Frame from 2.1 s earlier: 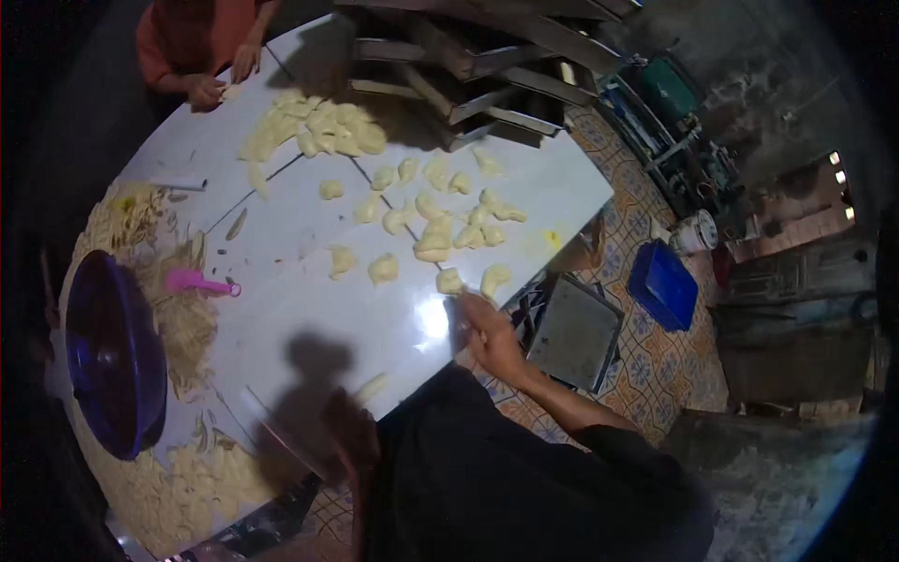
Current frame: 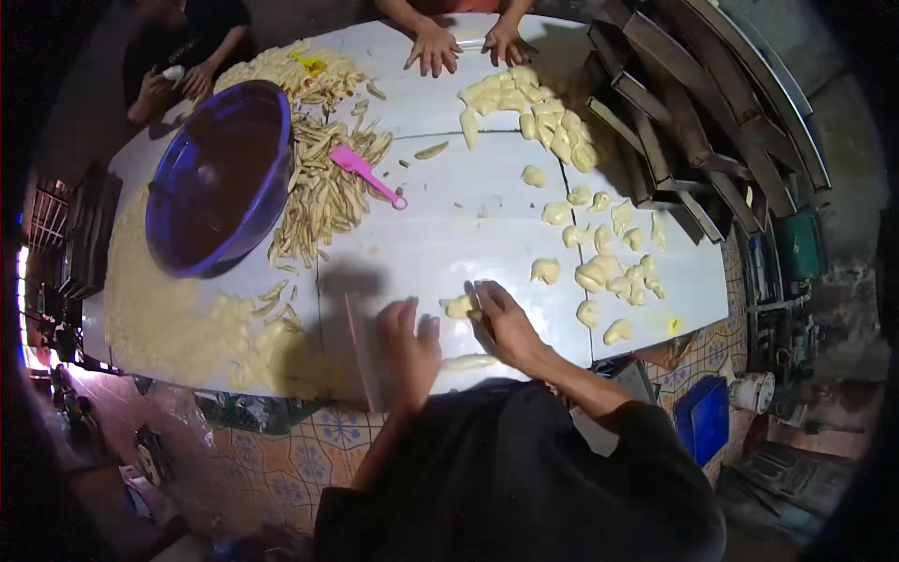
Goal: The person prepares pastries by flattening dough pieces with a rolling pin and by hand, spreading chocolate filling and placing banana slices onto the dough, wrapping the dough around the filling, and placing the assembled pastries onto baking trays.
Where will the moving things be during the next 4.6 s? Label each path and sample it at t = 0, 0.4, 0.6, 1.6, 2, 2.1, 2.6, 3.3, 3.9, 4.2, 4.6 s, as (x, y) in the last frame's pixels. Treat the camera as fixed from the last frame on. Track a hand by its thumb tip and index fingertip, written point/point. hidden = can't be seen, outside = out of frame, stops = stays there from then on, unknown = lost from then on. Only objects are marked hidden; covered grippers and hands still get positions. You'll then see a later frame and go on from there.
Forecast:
white rolling pin: (360, 351) (360, 351) (355, 358) (446, 248) (433, 258) (411, 274) (428, 326) (382, 333) (380, 326) (384, 323) (388, 327)
pink plastic scoop: (364, 173) (364, 173) (364, 173) (364, 173) (365, 170) (362, 173) (259, 203) (369, 245) (494, 311) (401, 199) (376, 198)
left hand: (438, 321)/(425, 297) (480, 344)/(451, 293) (384, 350)/(362, 329) (419, 204)/(391, 177) (436, 278)/(432, 234) (425, 310)/(417, 268) (435, 360)/(421, 328) (398, 350)/(375, 322) (391, 341)/(369, 310) (402, 344)/(376, 314) (409, 347)/(384, 319)
right hand: (475, 310)/(470, 286) (475, 335)/(468, 300) (482, 324)/(479, 297) (466, 233)/(466, 217) (370, 175)/(375, 164) (361, 177)/(366, 159) (260, 207)/(258, 204) (401, 238)/(377, 250) (519, 323)/(499, 315) (409, 204)/(398, 190) (293, 295)/(278, 287)

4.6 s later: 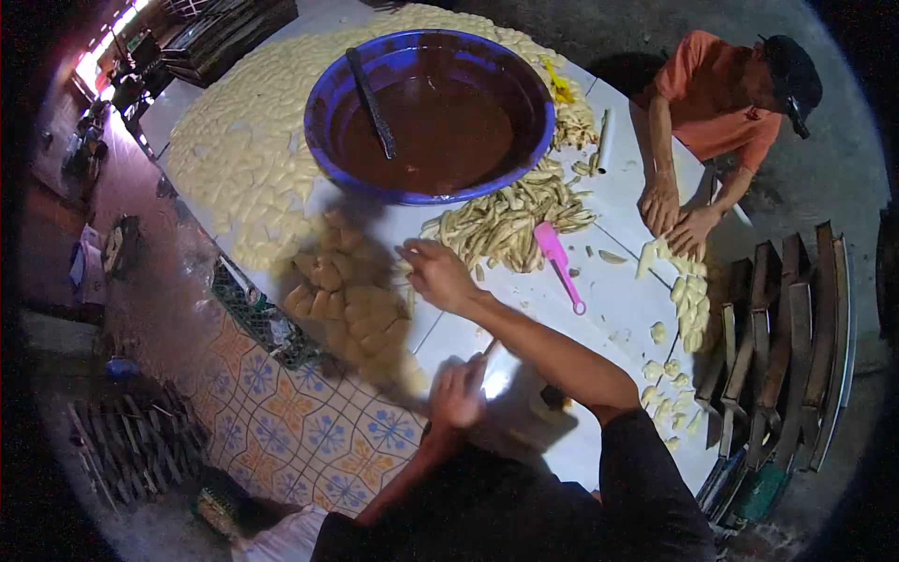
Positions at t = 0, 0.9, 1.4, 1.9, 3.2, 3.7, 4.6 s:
white rolling pin: (479, 365) (469, 382) (473, 368) (473, 370) (445, 368) stops
pale dough piece: (551, 398) (551, 398) (551, 398) (551, 398) (551, 398) (556, 375) (559, 376)
banana slices: hidden hidden (458, 263) (428, 277) (546, 389) hidden hidden
left hand: (477, 388)/(479, 354) (474, 392)/(478, 358) (473, 393)/(473, 356) (471, 394)/(470, 358) (529, 388)/(533, 387) (530, 378)/(541, 368) (532, 370)/(552, 342)
right hand: (415, 273)/(405, 254) (396, 308)/(384, 280) (463, 279)/(454, 269) (435, 281)/(431, 269) (560, 404)/(560, 395) (554, 393)/(560, 378) (566, 390)/(567, 372)

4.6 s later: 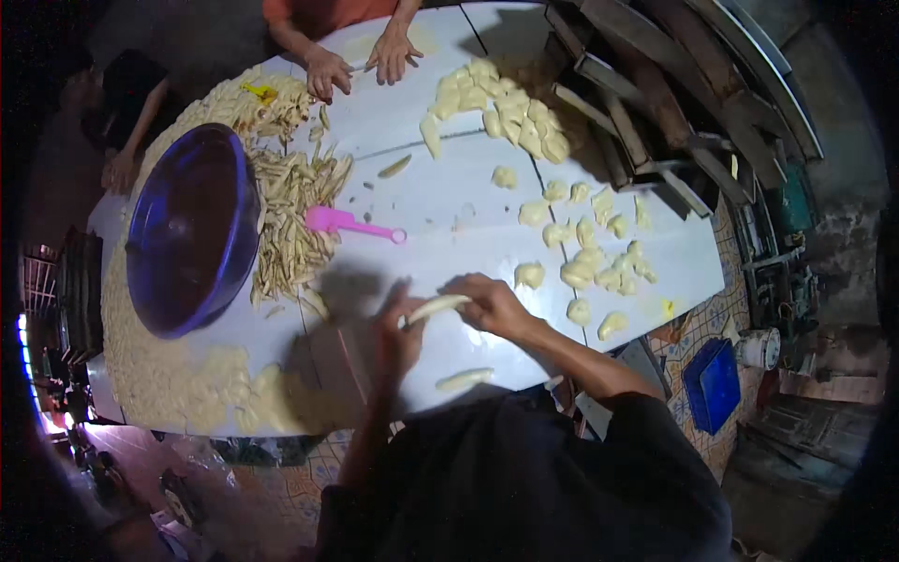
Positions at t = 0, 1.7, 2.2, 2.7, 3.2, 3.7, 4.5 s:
white rolling pin: (355, 371) hidden (391, 383) (358, 373) (338, 393) (358, 416) (358, 416)
pale dough piece: (435, 306) (815, 141) hidden hidden hidden hidden hidden
pale dough piece: (528, 275) (528, 275) (528, 275) (528, 275) (528, 275) (465, 337) (456, 328)
left hand: (427, 314)/(414, 280) (460, 337)/(449, 319) (405, 353)/(406, 340) (372, 377)/(373, 369) (357, 383)/(361, 377) (450, 339)/(448, 324) (408, 367)/(374, 342)
right hand: (466, 305)/(451, 292) (805, 100)/(805, 79) (632, 323)/(655, 309) (419, 363)/(411, 327) (428, 391)/(413, 363) (465, 341)/(462, 324) (484, 348)/(478, 324)

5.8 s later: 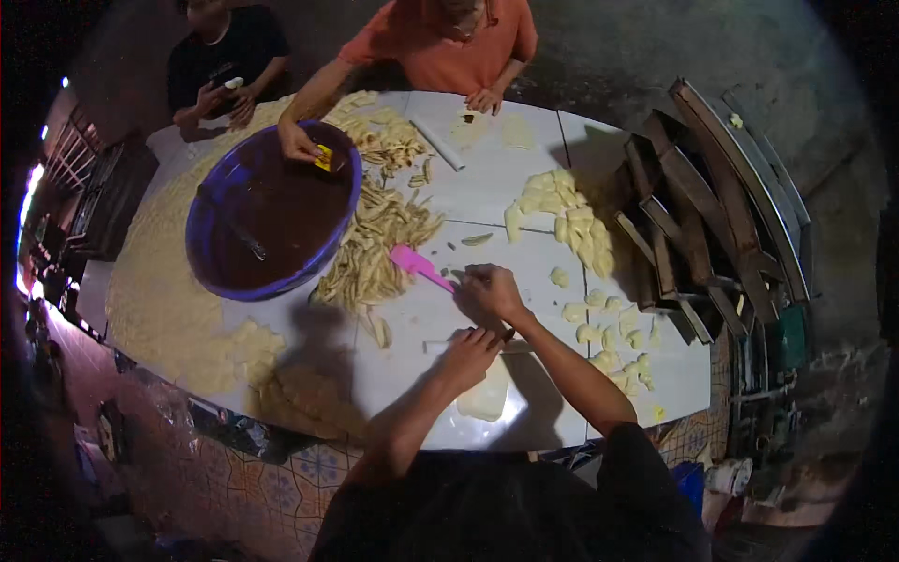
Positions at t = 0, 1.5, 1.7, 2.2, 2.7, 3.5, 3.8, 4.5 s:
white rolling pin: (473, 346) (393, 378) (404, 384) (394, 392) (398, 393) (418, 407) stops
pink plastic scoop: (424, 268) (512, 386) (508, 398) (470, 291) (459, 268) stops
pale dough piece: (485, 389) (485, 389) (485, 389) (485, 389) (485, 389) (485, 389) (489, 377) (482, 367)
banana slices: hidden hidden hidden hidden (383, 302) (476, 377) (479, 389) hidden
left hand: (492, 354)/(501, 329) (415, 396)/(399, 366) (413, 395)/(399, 364) (418, 397)/(400, 366) (412, 402)/(397, 371) (466, 374)/(468, 369) (464, 400)/(470, 387) (468, 390)/(473, 374)
right hand: (475, 275)/(475, 268) (505, 394)/(481, 380) (497, 410)/(495, 385) (474, 302)/(477, 293) (386, 306)/(392, 304) (489, 386)/(484, 373) (491, 408)/(490, 398) (499, 392)/(499, 377)

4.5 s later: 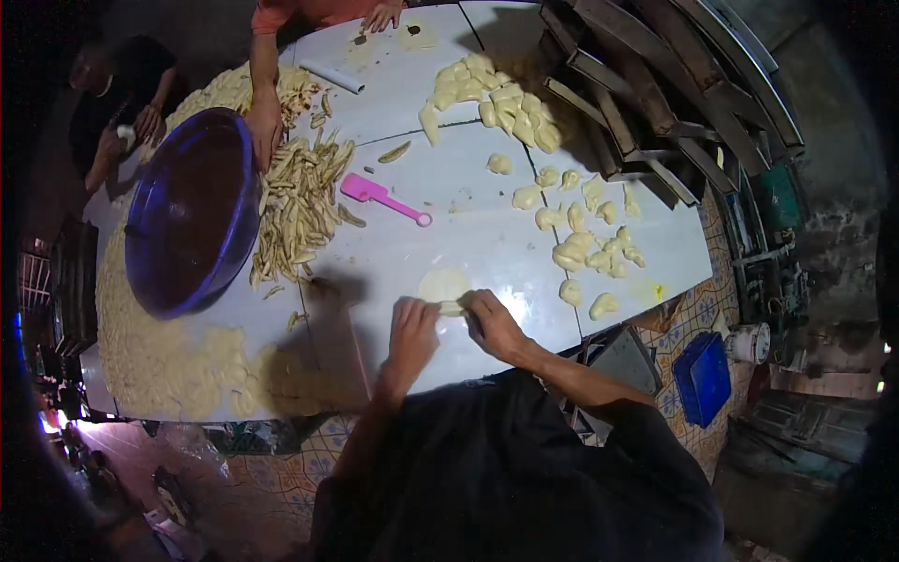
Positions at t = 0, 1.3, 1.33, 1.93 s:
pale dough piece: (445, 294) (466, 356) stops
pale dough piece: (570, 292) (580, 288) (578, 288) (451, 308)
left hand: (440, 322)/(439, 304) (448, 356)/(443, 329) (453, 354)/(443, 326) (433, 302)/(410, 283)
right hand: (472, 315)/(466, 298) (560, 306)/(559, 285) (565, 301)/(566, 283) (469, 307)/(467, 282)

